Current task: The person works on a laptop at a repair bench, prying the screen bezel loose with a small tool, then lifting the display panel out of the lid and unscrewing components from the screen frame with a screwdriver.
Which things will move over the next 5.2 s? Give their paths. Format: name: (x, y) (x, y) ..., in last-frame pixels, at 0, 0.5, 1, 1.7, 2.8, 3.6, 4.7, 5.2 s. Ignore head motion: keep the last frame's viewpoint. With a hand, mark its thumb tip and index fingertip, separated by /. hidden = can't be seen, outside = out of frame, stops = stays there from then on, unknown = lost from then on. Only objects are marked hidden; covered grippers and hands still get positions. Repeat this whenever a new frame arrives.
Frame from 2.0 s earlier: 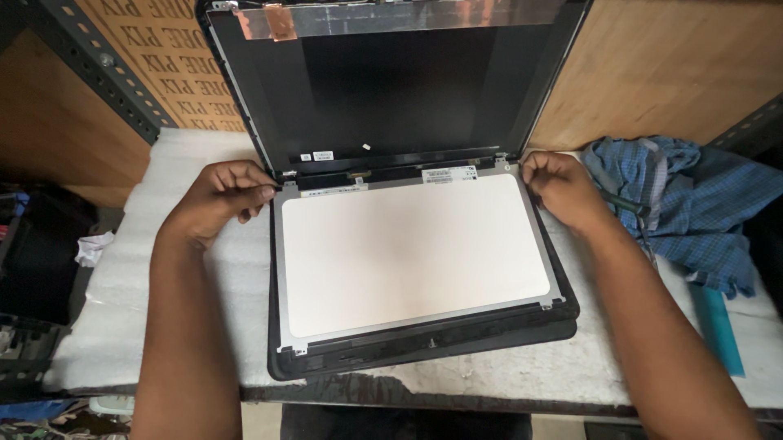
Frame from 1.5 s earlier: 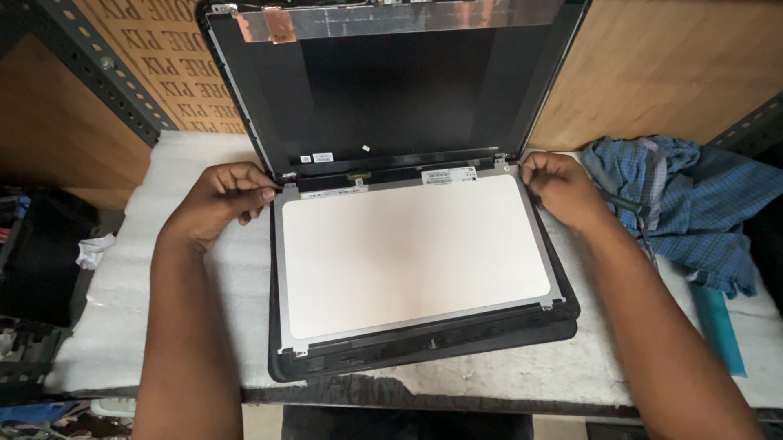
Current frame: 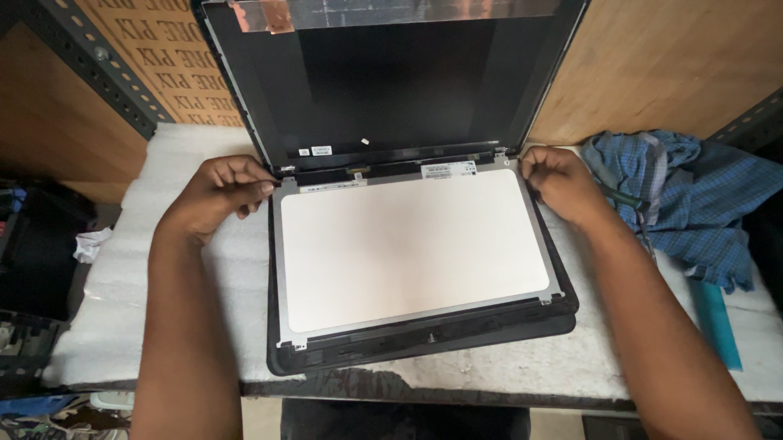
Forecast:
left hand: (268, 191)/(271, 186) (267, 194)/(271, 187) (270, 194)/(271, 187) (270, 192)/(271, 189) (275, 191)/(276, 188) (279, 191)/(277, 187) (293, 168)/(288, 170) (349, 189)/(355, 164)
right hand: (532, 180)/(526, 180) (528, 165)/(521, 175) (496, 173)/(535, 197) (495, 174)/(538, 198) (498, 176)/(533, 197) (502, 174)/(538, 195) (511, 170)/(524, 178) (508, 174)/(522, 177)

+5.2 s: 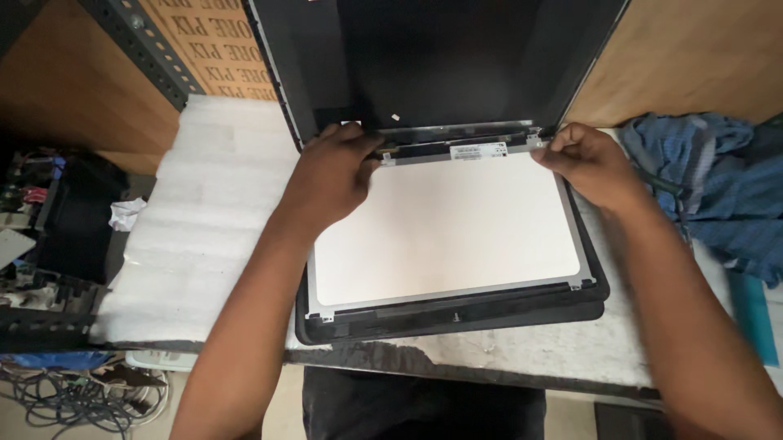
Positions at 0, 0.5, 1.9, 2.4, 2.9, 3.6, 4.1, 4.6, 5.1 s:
left hand: (376, 166)/(382, 141) (357, 169)/(382, 139) (369, 156)/(392, 145) (371, 155)/(383, 145) (371, 154)/(390, 150) (380, 158)/(392, 151) (376, 159)/(389, 157) (360, 161)/(391, 154) (377, 158)/(388, 139)
right hand: (539, 156)/(553, 159) (549, 153)/(553, 133) (541, 169)/(549, 158) (541, 168)/(549, 154) (538, 167)/(544, 155) stops

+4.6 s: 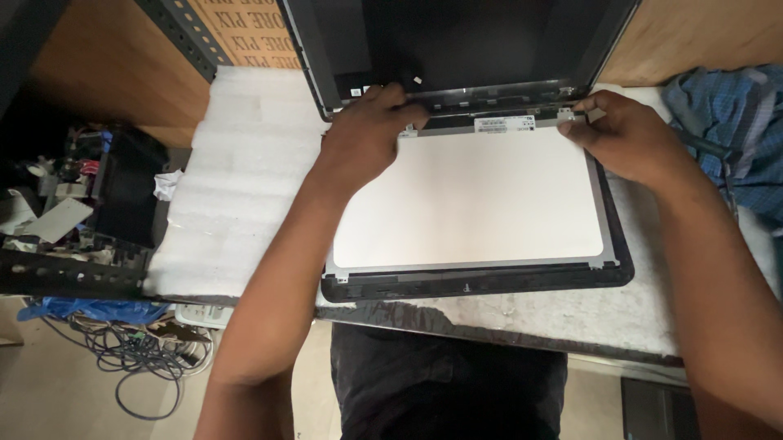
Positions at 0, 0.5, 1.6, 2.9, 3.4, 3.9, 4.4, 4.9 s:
green-handled screwdriver: (706, 147) (706, 147) (706, 147) (706, 147) (615, 138) (528, 129) (446, 121) (442, 120)
left hand: (383, 128)/(414, 120) (400, 125)/(410, 105) (389, 126)/(428, 110) (393, 124)/(416, 117) (391, 124)/(405, 113) (389, 137)/(402, 118) stops
right hand: (566, 129)/(574, 122) (566, 130)/(575, 122) (557, 127)/(572, 116) (562, 127)/(574, 118) (673, 108)/(668, 96) (667, 107)/(656, 92) (470, 126)/(462, 120) (464, 132)/(458, 121)

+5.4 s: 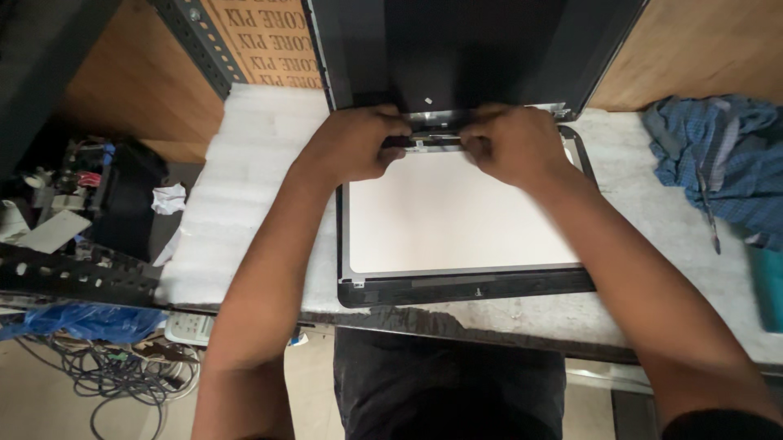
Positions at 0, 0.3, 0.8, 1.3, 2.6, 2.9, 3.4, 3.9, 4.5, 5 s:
right hand: (468, 148)/(465, 141) (463, 145)/(462, 138) (463, 145)/(459, 138) (459, 144)/(455, 139) (448, 142)/(455, 139) (447, 142)/(461, 144) (447, 146)/(455, 151) stops

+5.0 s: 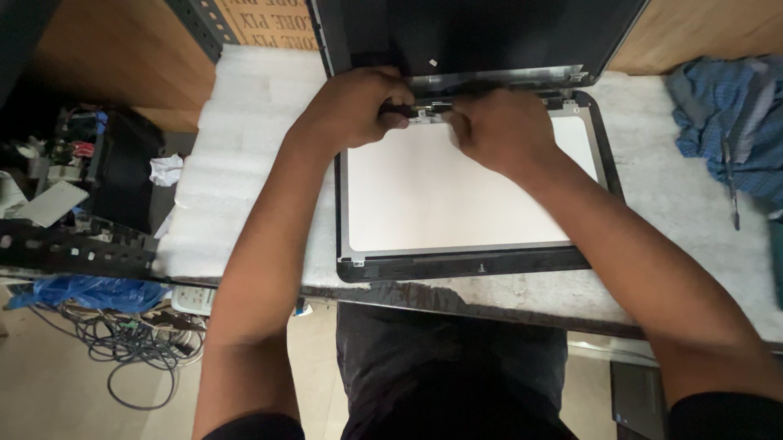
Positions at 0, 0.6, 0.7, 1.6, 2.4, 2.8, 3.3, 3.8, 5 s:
green-handled screwdriver: (447, 106) (445, 107) (446, 107) (447, 108) (449, 107) (447, 107) (444, 108) (449, 116) (465, 116)
left hand: (403, 125)/(408, 105) (402, 126)/(409, 104) (401, 126)/(408, 107) (414, 100)/(421, 99) (406, 106)/(418, 96) (403, 108)/(419, 97) (407, 107)/(418, 101) (414, 100)/(421, 94) (430, 106)/(423, 107)

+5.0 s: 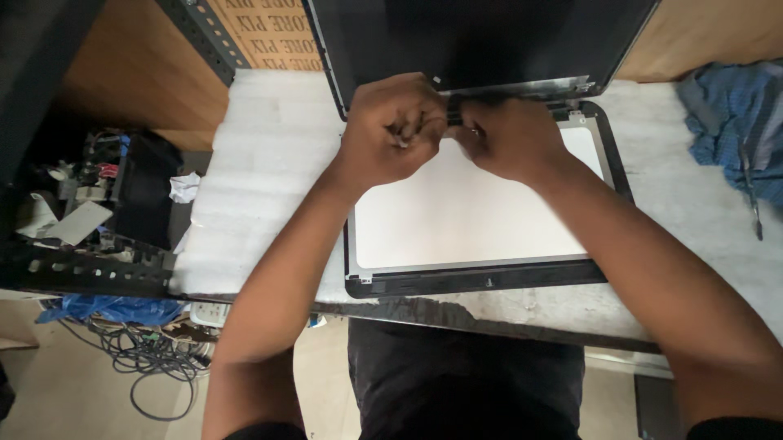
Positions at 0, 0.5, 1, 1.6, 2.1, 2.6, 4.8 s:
white-backed display panel with black bezel: (478, 199) (478, 195) (477, 195) (477, 196) (470, 198) (472, 200) (456, 177)
green-handled screwdriver: (471, 128) (471, 125) (479, 123) (478, 124) (476, 123) (475, 123) (615, 97)
left hand: (434, 122)/(427, 124) (396, 110)/(407, 110) (423, 129)/(446, 106) (414, 128)/(450, 113) (422, 136)/(440, 122) (420, 123)/(434, 118) unknown
right hand: (454, 135)/(475, 133) (455, 132)/(478, 132) (466, 131)/(484, 126) (465, 130)/(484, 125) (467, 132)/(490, 128) (465, 131)/(488, 129) (585, 100)/(614, 107)

